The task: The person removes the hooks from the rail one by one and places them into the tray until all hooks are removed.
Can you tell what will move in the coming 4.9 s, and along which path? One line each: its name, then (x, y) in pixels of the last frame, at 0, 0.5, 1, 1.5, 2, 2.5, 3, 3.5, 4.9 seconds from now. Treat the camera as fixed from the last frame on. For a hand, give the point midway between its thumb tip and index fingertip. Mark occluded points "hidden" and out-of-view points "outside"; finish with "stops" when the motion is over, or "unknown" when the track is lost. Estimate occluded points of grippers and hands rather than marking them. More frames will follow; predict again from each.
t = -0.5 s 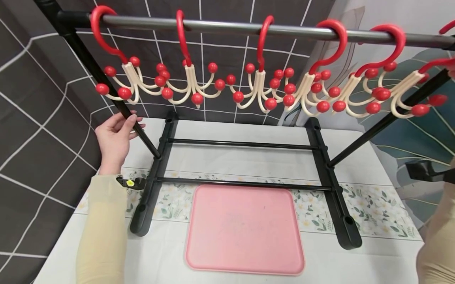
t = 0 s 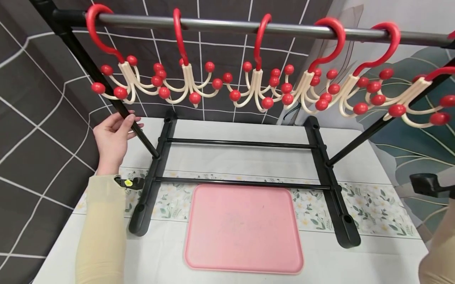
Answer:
red and cream multi-prong hook: hidden hidden (321, 147) (260, 175) (220, 202) (209, 204) stops

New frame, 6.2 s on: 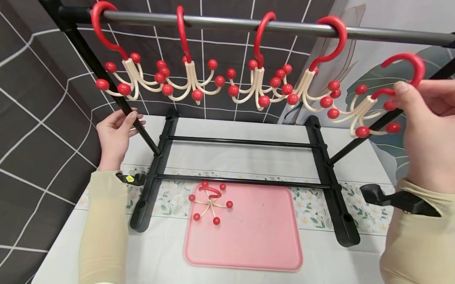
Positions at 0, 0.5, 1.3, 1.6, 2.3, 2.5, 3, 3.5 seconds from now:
red and cream multi-prong hook: (365, 106) (321, 140) (267, 178) (254, 191) (242, 202) stops
right hand: (412, 83) (350, 126) (284, 172) (269, 188) (253, 202) (253, 203) (255, 196) (295, 147)

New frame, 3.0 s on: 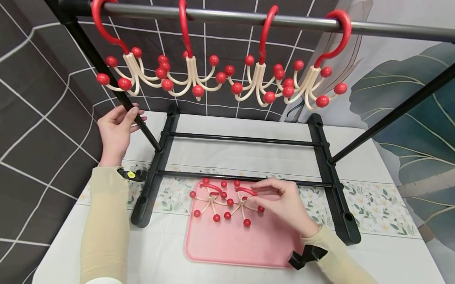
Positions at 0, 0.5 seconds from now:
right hand: (256, 194) (297, 146)

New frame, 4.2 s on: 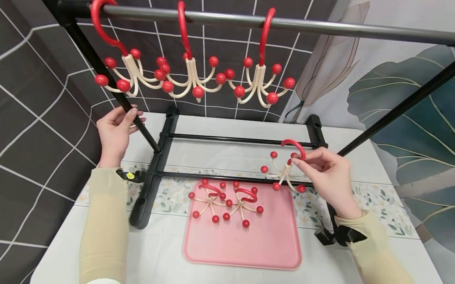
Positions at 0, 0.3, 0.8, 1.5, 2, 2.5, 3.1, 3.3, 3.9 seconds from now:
red and cream multi-prong hook: (287, 170) (281, 186) (280, 202) (272, 205) stops
right hand: (302, 161) (296, 180) (295, 198) (286, 201) (287, 198) (303, 165) (314, 79) (299, 57) (264, 39)

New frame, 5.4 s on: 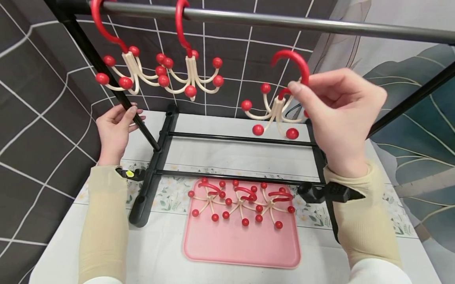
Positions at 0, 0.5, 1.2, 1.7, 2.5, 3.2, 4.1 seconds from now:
red and cream multi-prong hook: (279, 105) (251, 148) (215, 214) (211, 224) (217, 228) (213, 229) (212, 231)
right hand: (304, 80) (266, 137) (226, 209) (220, 221) (224, 227) (221, 231) (246, 106)

